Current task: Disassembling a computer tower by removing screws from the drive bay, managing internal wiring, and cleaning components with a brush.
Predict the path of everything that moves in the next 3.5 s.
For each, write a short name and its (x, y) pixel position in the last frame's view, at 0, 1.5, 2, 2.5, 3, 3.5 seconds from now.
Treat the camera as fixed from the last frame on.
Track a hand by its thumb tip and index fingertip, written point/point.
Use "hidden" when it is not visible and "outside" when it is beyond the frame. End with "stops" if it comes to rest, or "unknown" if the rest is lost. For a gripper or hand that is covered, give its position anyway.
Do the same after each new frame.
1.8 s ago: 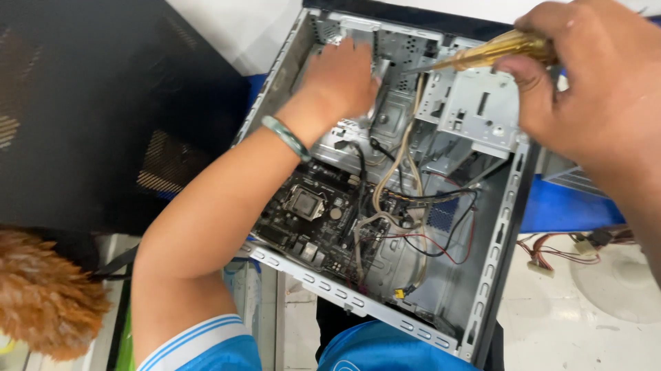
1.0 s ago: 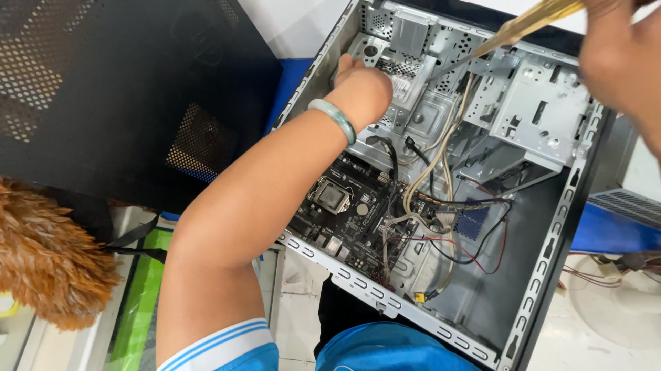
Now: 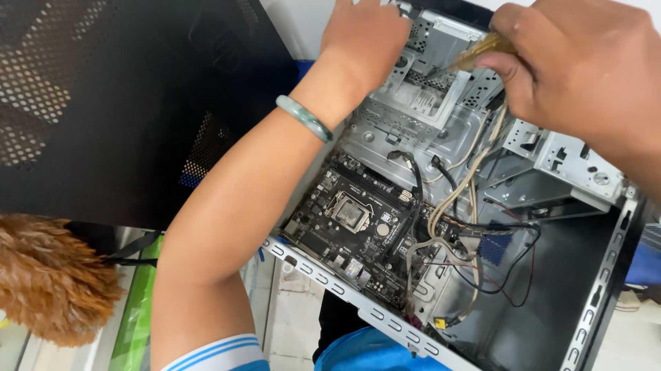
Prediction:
yellow-handled screwdriver: (475, 54) (596, 85) (562, 94) (551, 99) (554, 98) (566, 97)
open computer tower case: (444, 196) (457, 200) stops
left hand: (366, 51)/(382, 59) (407, 124)/(412, 121) (406, 119)/(398, 124) (393, 114)/(398, 124) (403, 118)/(399, 124) (407, 115)/(404, 121)
right hand: (480, 54)/(505, 33) (638, 86)/outside (569, 91)/(602, 90) (556, 95)/(601, 89) (555, 91)/(618, 96) (609, 66)/(610, 105)

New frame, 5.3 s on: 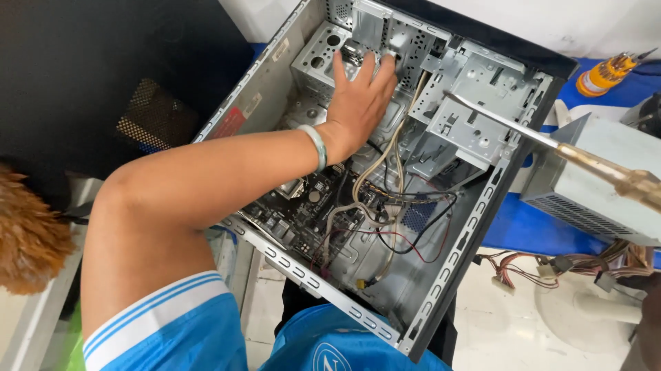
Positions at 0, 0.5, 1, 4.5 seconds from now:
open computer tower case: (377, 165) (377, 165) (377, 165) (358, 153)
left hand: (371, 114)/(397, 72) (367, 107)/(395, 63) (352, 113)/(383, 55) (202, 203)/(208, 207)

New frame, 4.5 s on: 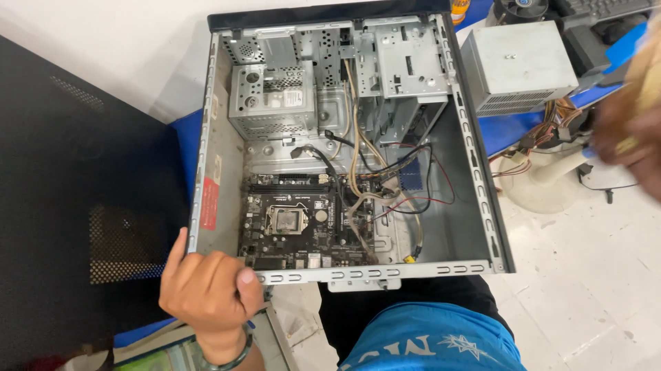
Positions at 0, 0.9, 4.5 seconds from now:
left hand: (245, 272)/(241, 282) (446, 149)/(402, 127) (471, 14)/(469, 8)

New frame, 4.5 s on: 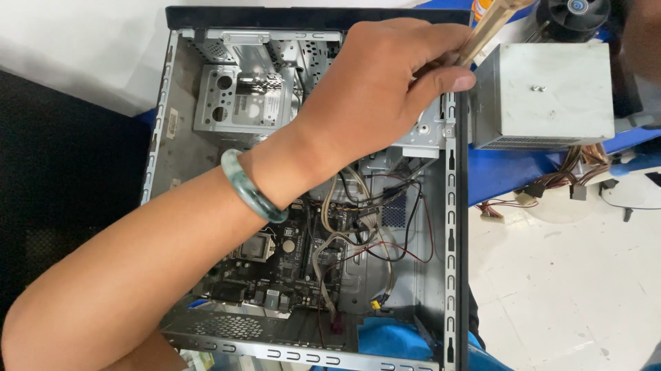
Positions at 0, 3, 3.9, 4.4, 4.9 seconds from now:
yellow-handled screwdriver: hidden hidden hidden (464, 238) (451, 227)
left hand: (469, 77)/(470, 63) (425, 86)/(455, 90) (289, 163)/(275, 127) (269, 155)/(275, 137) (286, 153)/(276, 134)

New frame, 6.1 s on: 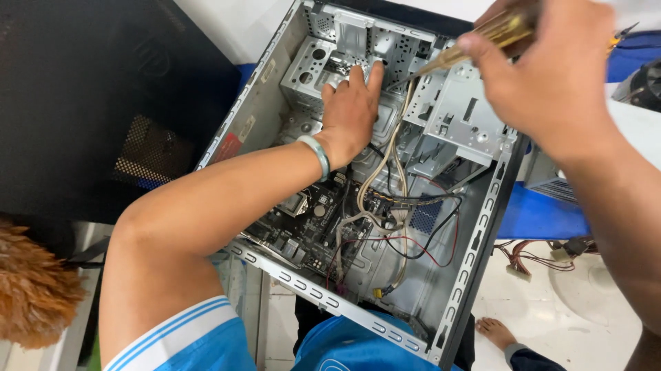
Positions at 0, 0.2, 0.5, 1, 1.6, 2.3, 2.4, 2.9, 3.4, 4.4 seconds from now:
yellow-handled screwdriver: (465, 50) (448, 52) (445, 56) (432, 63) (415, 76) (502, 44) (540, 44) (588, 79) outside (565, 195)
left hand: (350, 112)/(377, 63) (355, 114)/(377, 63) (358, 111)/(392, 63) (356, 152)/(344, 150) (368, 135)/(357, 144) (370, 123)/(357, 140) (370, 122)/(356, 142) (366, 129)/(354, 148) (325, 164)/(337, 119) (264, 307)/(291, 266)
right hand: (461, 35)/(491, 25) (442, 48)/(475, 20) (443, 54)/(468, 27) (442, 68)/(462, 41) (440, 78)/(439, 73) (533, 65)/(547, 29) (589, 72)/(586, 54) (636, 104)/(648, 71) (631, 182)/(636, 162) (534, 218)/(532, 231)

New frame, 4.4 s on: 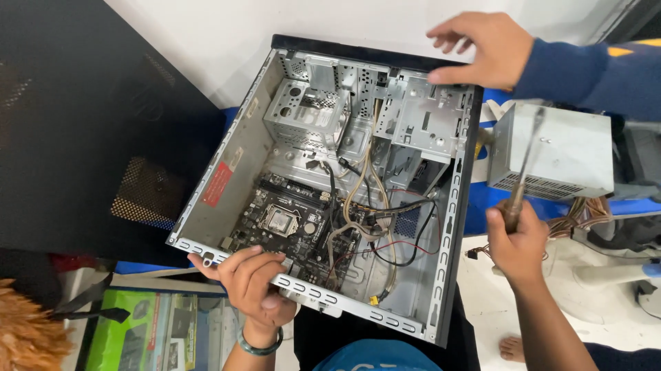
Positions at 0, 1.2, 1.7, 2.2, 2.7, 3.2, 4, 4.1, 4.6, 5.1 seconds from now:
yellow-handled screwdriver: (519, 183) (496, 214) (531, 199) (508, 158) hidden hidden hidden hidden (470, 173) (470, 173)
open computer tower case: (341, 191) (333, 196) (319, 192) (323, 194) (332, 192) (339, 195) (349, 194) (352, 193) (341, 186) (334, 189)
left hand: (266, 307)/(287, 274) (250, 322)/(277, 281) (250, 315)/(270, 277) (253, 317)/(275, 283) (251, 303)/(279, 272) (241, 308)/(274, 275) (249, 313)/(288, 280) (253, 311)/(288, 278) (286, 336)/(224, 301) (331, 344)/(263, 301)
right hand: (499, 208)/(501, 220) (480, 237)/(480, 235) (525, 233)/(516, 216) (496, 198)/(492, 171) (486, 134)/(484, 130) (315, 61)/(333, 47) (306, 52)/(340, 67) (313, 42)/(337, 50) (500, 42)/(452, 70) (503, 57)/(457, 63)

